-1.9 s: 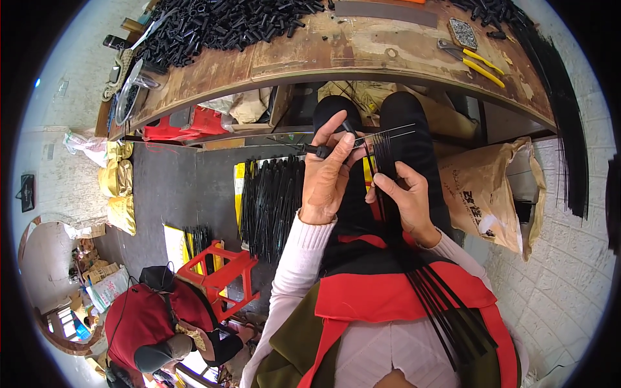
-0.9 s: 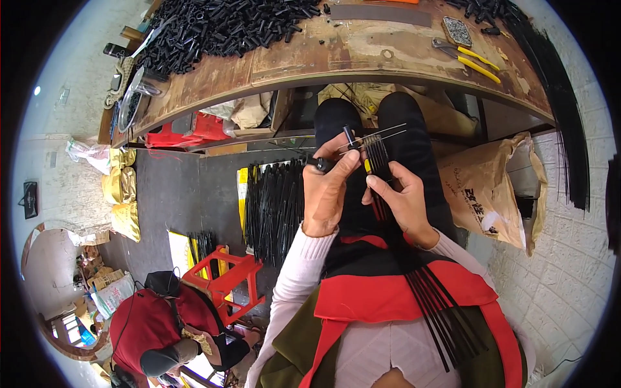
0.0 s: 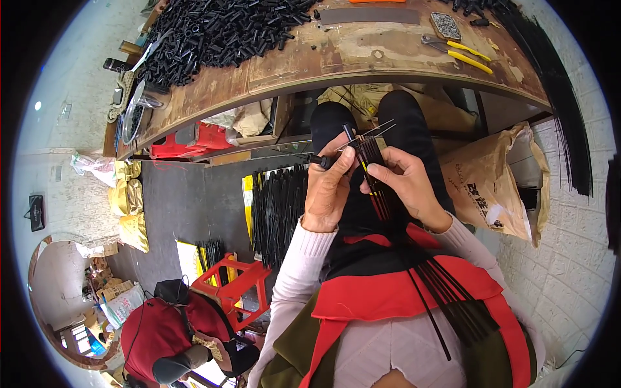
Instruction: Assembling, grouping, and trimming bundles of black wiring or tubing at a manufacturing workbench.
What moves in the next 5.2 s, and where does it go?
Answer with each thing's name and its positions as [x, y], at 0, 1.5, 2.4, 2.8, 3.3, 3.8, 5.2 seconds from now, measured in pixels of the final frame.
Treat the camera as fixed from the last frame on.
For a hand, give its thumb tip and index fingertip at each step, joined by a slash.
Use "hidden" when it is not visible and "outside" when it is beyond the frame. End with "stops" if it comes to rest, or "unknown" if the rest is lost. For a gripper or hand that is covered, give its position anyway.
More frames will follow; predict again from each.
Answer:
long black plastic runner tube: [321, 161] [327, 166] [336, 115] [340, 110] [336, 111] [338, 109] [344, 116]
left hand: [348, 150]/[349, 133] [350, 155]/[359, 145] [342, 122]/[358, 113] [346, 120]/[347, 109] [344, 122]/[338, 111] [344, 121]/[342, 108] [353, 144]/[337, 101]
right hand: [371, 167]/[366, 165] [372, 173]/[358, 155] [371, 168]/[360, 159] [370, 167]/[357, 155] [369, 169]/[357, 157] [371, 167]/[359, 157] [374, 163]/[355, 152]

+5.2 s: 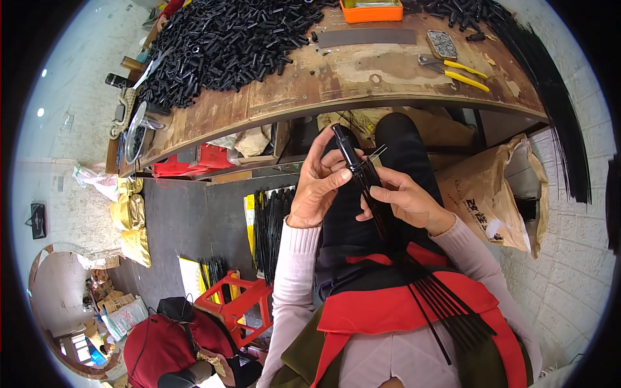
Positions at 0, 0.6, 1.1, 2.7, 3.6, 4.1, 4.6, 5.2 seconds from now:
bundle of black umbrella ribs: [398, 252] [368, 208] [355, 193] [352, 188] [363, 174] [354, 184] stops
long black plastic runner tube: [343, 145] [327, 138] [323, 126] [330, 138] [347, 105] [338, 111] stops
left hand: [352, 173]/[336, 128] [342, 173]/[337, 152] [337, 151]/[339, 134] [337, 163]/[340, 138] [334, 136]/[350, 122] [366, 154]/[352, 138] [367, 148]/[357, 138] [365, 148]/[360, 139]
right hand: [373, 190]/[355, 179] [363, 183]/[354, 166] [356, 170]/[351, 165] [363, 176]/[357, 177] [377, 159]/[374, 159] [362, 167]/[361, 154] [361, 161]/[364, 150] [367, 158]/[367, 152]

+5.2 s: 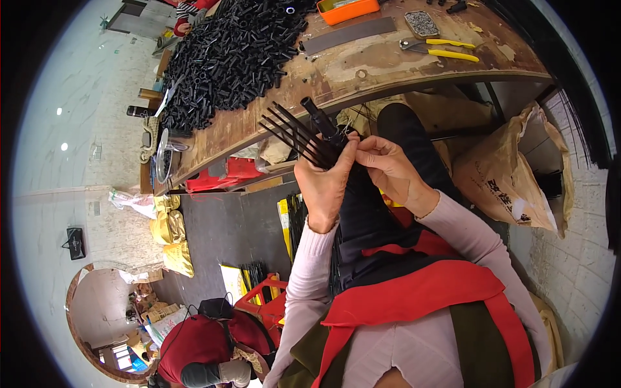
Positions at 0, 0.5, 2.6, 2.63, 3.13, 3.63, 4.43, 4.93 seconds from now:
bundle of black umbrella ribs: [353, 179] [349, 178] [360, 176] [360, 179] [363, 199] [369, 171] [375, 158] [369, 163]
yellow-handled pliers: [436, 48] [436, 48] [424, 180] [424, 185] [430, 220] [440, 194] [450, 171] [434, 167]
long black plastic runner tube: [319, 117] [322, 117] [356, 139] [356, 141] [371, 165] [373, 136] [380, 121] [370, 126]
left hand: [353, 144]/[349, 136] [354, 146]/[353, 136] [387, 176]/[397, 155] [387, 180]/[397, 158] [393, 205]/[406, 170] [392, 173]/[406, 149] [396, 155]/[412, 138] [391, 160]/[397, 168]
right hand: [360, 152]/[359, 147] [357, 158]/[358, 153] [433, 186]/[422, 173] [433, 191]/[421, 176] [433, 243]/[433, 213] [446, 216]/[441, 197] [454, 183]/[449, 192] [439, 175]/[445, 191]

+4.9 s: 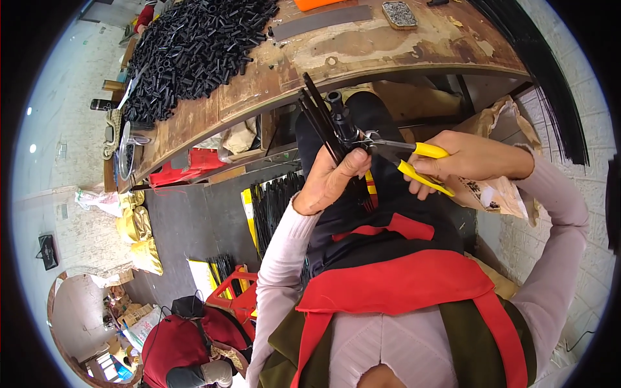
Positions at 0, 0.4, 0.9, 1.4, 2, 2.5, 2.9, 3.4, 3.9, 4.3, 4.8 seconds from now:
bundle of black umbrella ribs: [339, 153] [337, 153] [344, 149] [325, 149] [329, 156] [332, 151] [330, 156] [330, 157] [327, 151] stops
yellow-handled pliers: [409, 159] [409, 160] [418, 158] [398, 147] [410, 149] [408, 143] [405, 143] [408, 156] [406, 151] [414, 166] [412, 161]
long black plastic runner tube: [341, 114] [341, 116] [349, 112] [320, 109] [330, 117] [334, 112] [331, 118] [332, 120] [336, 117] stops
left hand: [362, 150]/[368, 158] [359, 150]/[362, 162] [371, 146]/[373, 157] [345, 140]/[348, 135] [356, 153]/[355, 148] [357, 147]/[357, 148] [356, 150]/[359, 151] [358, 155]/[358, 153] [359, 147]/[363, 123] [364, 148]/[374, 130] [364, 148]/[373, 132]
right hand: [413, 166]/[417, 182] [406, 170]/[425, 183] [418, 169]/[438, 178] [413, 162]/[389, 129] [426, 180]/[402, 141] [421, 160]/[400, 125] [421, 144]/[391, 111] [409, 179]/[405, 147] [414, 171]/[407, 136] [421, 191]/[417, 163] [429, 187]/[422, 165]

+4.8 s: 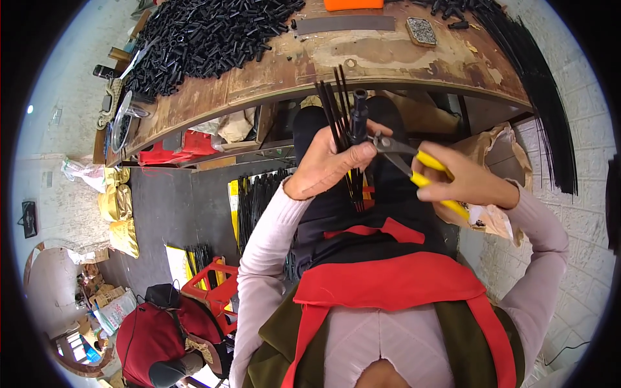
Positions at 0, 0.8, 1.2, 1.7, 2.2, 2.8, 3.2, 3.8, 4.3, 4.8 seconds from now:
bundle of black umbrella ribs: [343, 144] [339, 149] [337, 149] [332, 135] [346, 113] [332, 138] [328, 166] [327, 153] [330, 155] [327, 162]
yellow-handled pliers: [417, 169] [407, 162] [401, 164] [428, 100] [423, 30] [422, 61] [402, 138] [398, 151] [404, 157] [379, 130]
long black plastic runner tube: [359, 114] [351, 120] [349, 122] [324, 106] [348, 87] [331, 109] [325, 135] [339, 131] [347, 130] [329, 126]
left hand: [379, 148]/[385, 135] [372, 153]/[371, 139] [371, 154]/[367, 141] [354, 129]/[355, 112] [367, 109]/[371, 107] [348, 129]/[359, 117] [316, 155]/[355, 134] [332, 153]/[362, 133] [347, 152]/[372, 132] [319, 144]/[357, 122]
right hand: [431, 195]/[425, 174] [410, 177]/[400, 170] [401, 180]/[402, 183] [416, 113]/[421, 106] [427, 36]/[427, 31] [408, 73]/[402, 80] [367, 154]/[369, 148] [370, 157]/[371, 150] [378, 156]/[376, 147] [375, 153]/[381, 150]

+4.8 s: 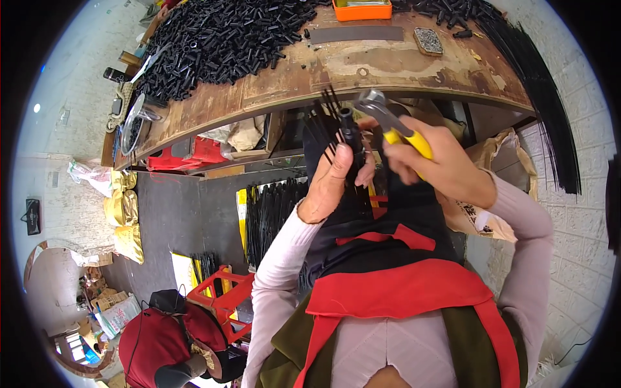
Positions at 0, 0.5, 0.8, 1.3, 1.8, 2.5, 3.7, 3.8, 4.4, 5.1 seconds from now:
bundle of black umbrella ribs: [347, 163] [351, 157] [346, 165] [352, 140] [233, 151] [363, 149] [382, 149] [384, 151] [383, 162] [392, 156]
yellow-handled pliers: [398, 131] [423, 175] [416, 177] [419, 144] [430, 64] stops
long black plastic runner tube: [349, 128] [366, 129] [354, 133] [366, 115] [177, 137] hidden hidden hidden hidden hidden
short black plastic cap: hidden hidden hidden hidden hidden hidden [381, 136] [385, 137] [384, 151] [395, 150]
left hand: [341, 144]/[375, 126] [356, 146]/[384, 158] [346, 150]/[375, 156] [354, 129]/[380, 137] [174, 141]/[199, 121] [334, 150]/[355, 151] [386, 143]/[374, 138] [386, 143]/[376, 135] [379, 152]/[375, 144] [392, 167]/[395, 156]
right hand: [393, 155]/[398, 152] [422, 183]/[410, 175] [411, 183]/[425, 197] [424, 161]/[433, 157] [404, 122]/[410, 113] [474, 151]/[479, 128] [387, 142]/[397, 128] [389, 145]/[398, 131] [388, 157]/[397, 143] [402, 163]/[413, 150]

